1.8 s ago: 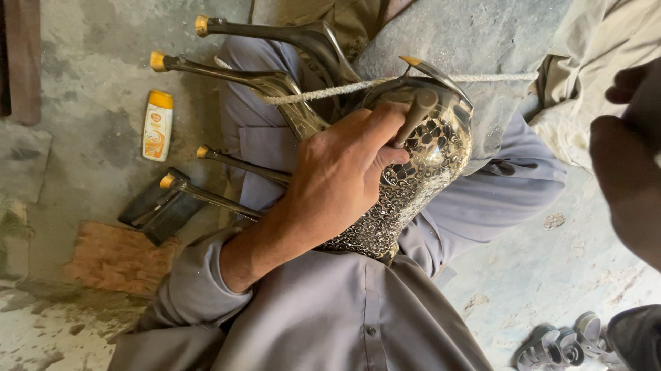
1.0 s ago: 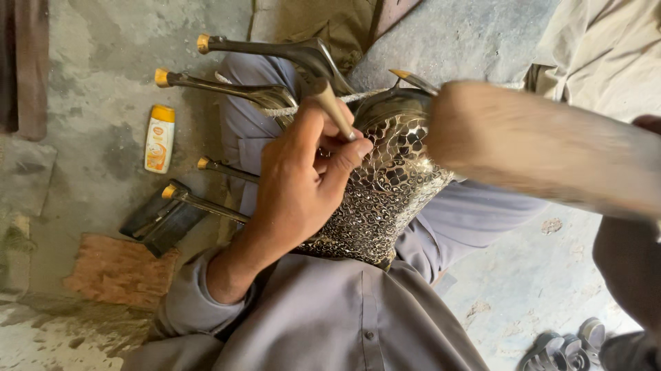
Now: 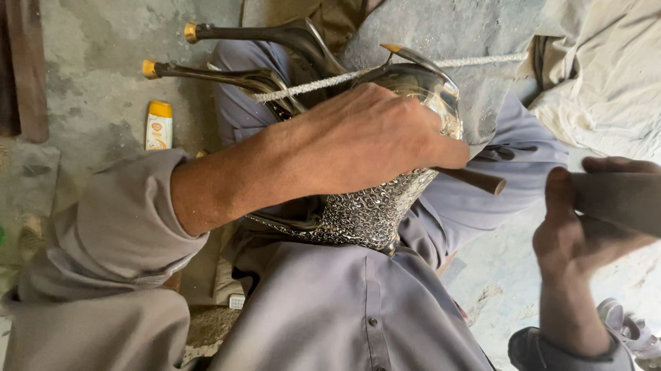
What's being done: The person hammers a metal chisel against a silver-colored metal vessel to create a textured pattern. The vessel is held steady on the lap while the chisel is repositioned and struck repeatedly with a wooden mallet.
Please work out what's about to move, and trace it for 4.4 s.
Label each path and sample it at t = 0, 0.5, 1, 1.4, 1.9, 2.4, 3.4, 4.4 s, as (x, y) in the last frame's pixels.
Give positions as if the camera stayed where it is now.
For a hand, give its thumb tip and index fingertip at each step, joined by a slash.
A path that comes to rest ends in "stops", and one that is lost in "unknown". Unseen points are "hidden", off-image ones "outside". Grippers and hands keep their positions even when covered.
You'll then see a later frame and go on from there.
metal chisel: (470, 178) (462, 149) (374, 73) (366, 76) (361, 85) (345, 85) (330, 98) (357, 74)
wooden mallet: (618, 199) (614, 188) (569, 106) (549, 21) (447, 19) (434, 20) (394, 11) outside
left hand: (423, 145)/(444, 147) (418, 131)/(442, 129) (397, 115)/(389, 93) (386, 116)/(375, 87) (380, 118)/(365, 95) (372, 121)/(353, 101) (351, 128)/(339, 105) (379, 119)/(363, 92)
right hand: (546, 163)/(616, 157) (563, 178)/(598, 158) (595, 184)/(619, 164) (601, 113)/(641, 44) (575, 46)/outside (557, 62)/outside (543, 69)/outside (511, 82)/(540, 39)

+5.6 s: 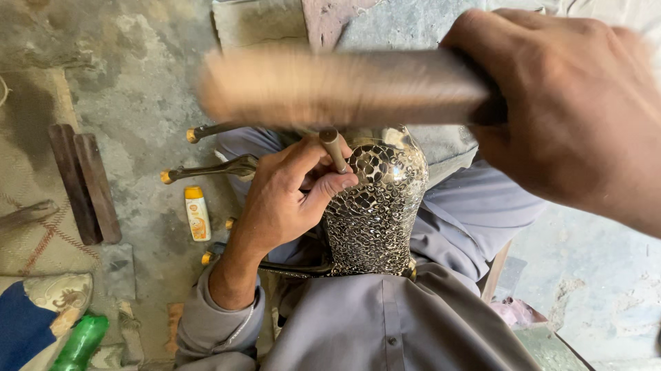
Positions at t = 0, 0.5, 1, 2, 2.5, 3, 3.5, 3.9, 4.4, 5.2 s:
metal chisel: (336, 153) (340, 162) (331, 145) (375, 158) (378, 160) (369, 170) (297, 166) (273, 203) (311, 206) (450, 207)
wooden mallet: (356, 88) (388, 111) (450, 92) (510, 104) (542, 104) (447, 139) (544, 138) (538, 209) (548, 189) (541, 171)
left hand: (356, 179)/(343, 156) (354, 183)/(346, 159) (354, 172)/(339, 156) (373, 184)/(374, 161) (372, 185)/(372, 163) (372, 189)/(368, 163) (327, 183)/(315, 167) (307, 217)/(285, 196) (346, 215)/(322, 184) (412, 201)/(452, 188)
right hand: (467, 102)/(460, 63) (491, 113)/(480, 72) (486, 186)/(516, 133) (491, 156)/(519, 109) (499, 155)/(531, 111) (528, 172)/(525, 118) (511, 186)/(547, 174) (504, 235)/(527, 228) (515, 237)/(542, 213) (558, 211)/(580, 185)

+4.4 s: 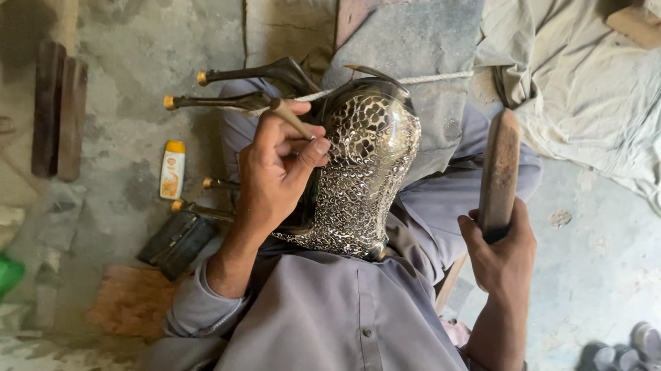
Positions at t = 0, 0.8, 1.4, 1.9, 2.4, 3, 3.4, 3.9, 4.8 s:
metal chisel: (293, 121) (419, 153) (413, 158) (414, 217) (313, 121) hidden hidden hidden (318, 167)
wooden mallet: (499, 177) (495, 156) (559, 212) (504, 262) (536, 187) (348, 115) (319, 99) (308, 121) (261, 195)
left hand: (325, 138)/(308, 103) (386, 146)/(423, 133) (378, 148)/(403, 141) (392, 181)/(386, 184) (339, 137)/(325, 115) (341, 157)/(327, 149) (347, 157)/(339, 150) (334, 161)/(330, 154) (350, 168)/(337, 156)
right hand: (466, 218)/(491, 201) (505, 195)/(525, 168) (513, 203)/(550, 186) (475, 225)/(515, 232) (489, 218)/(526, 197) (425, 87)/(409, 48) (389, 70)/(364, 42) (418, 75)/(406, 64) (384, 102)/(369, 68)

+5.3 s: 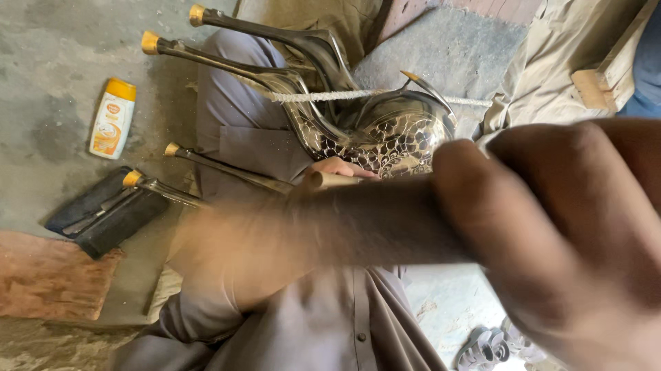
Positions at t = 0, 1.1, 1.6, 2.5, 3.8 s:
metal chisel: (336, 180) hidden hidden (304, 147) (427, 176)
wooden mallet: (325, 232) (339, 192) (291, 219) (485, 191) (497, 159)
left hand: (347, 170)/(378, 184) (365, 192)/(357, 171) (368, 196)/(359, 177) (348, 169)/(311, 135) (426, 196)/(420, 177)
right hand: (462, 187)/(484, 157) (479, 198)/(483, 159) (415, 184)/(417, 102) (582, 216)/(582, 151) (529, 204)/(528, 168)

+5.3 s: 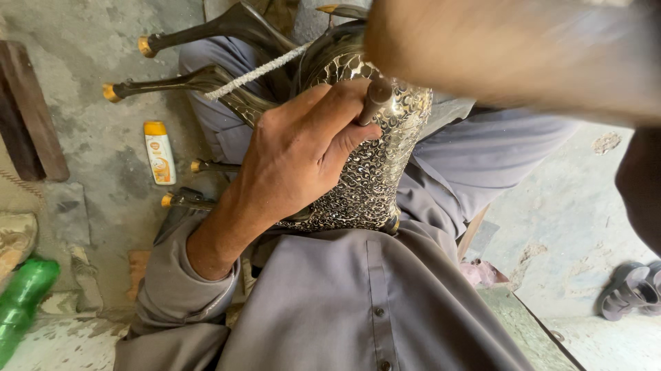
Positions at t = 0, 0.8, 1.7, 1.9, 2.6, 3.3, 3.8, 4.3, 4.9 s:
metal chisel: (373, 103) (391, 98) (385, 71) (351, 28) (419, 14) outside outside outside (475, 59)
wooden mallet: (516, 57) (561, 55) (544, 29) (541, 25) outside outside outside outside outside
left hand: (380, 131)/(370, 97) (383, 130)/(382, 84) (390, 112)/(378, 56) (366, 69)/(348, 35) (425, 53)/(417, 8) (469, 24)/outside (486, 24)/outside (475, 29)/(451, 7) (481, 102)/(475, 72)
right hand: (577, 78)/(567, 16) (506, 46)/outside (565, 98)/(567, 48) (573, 92)/(579, 41) (633, 28)/outside outside outside outside (649, 173)/outside

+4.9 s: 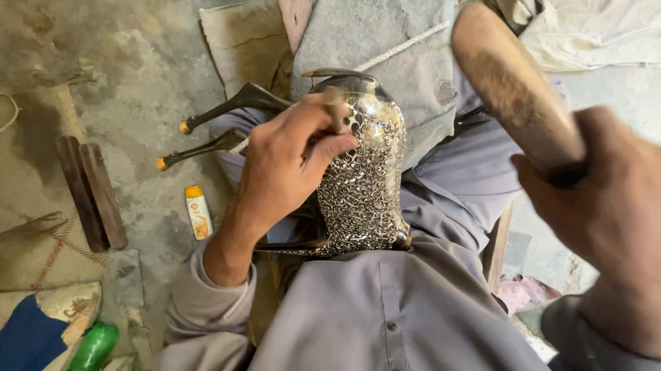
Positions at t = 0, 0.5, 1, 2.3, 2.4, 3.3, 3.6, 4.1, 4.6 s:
metal chisel: (337, 111) (390, 171) (397, 172) (405, 189) (406, 195) (500, 210) (511, 207) (496, 187) (484, 187)
wooden mallet: (519, 95) (463, 173) (568, 196) (600, 225) (486, 212) (566, 198) (574, 232) (516, 187) (565, 183)
left hand: (354, 136)/(338, 119) (369, 184)/(387, 161) (374, 178)/(397, 160) (369, 180)/(404, 176) (372, 187)/(410, 182) (446, 175)/(457, 182) (453, 167)/(462, 176) (450, 190)/(494, 170) (444, 195)/(469, 177)
right hand: (524, 163)/(565, 140) (477, 215)/(501, 194) (507, 209)/(534, 200) (508, 221)/(538, 211) (520, 229)/(546, 219) (543, 227)/(574, 218) (556, 230)/(578, 217) (538, 224)/(546, 210) (579, 225)/(582, 230)

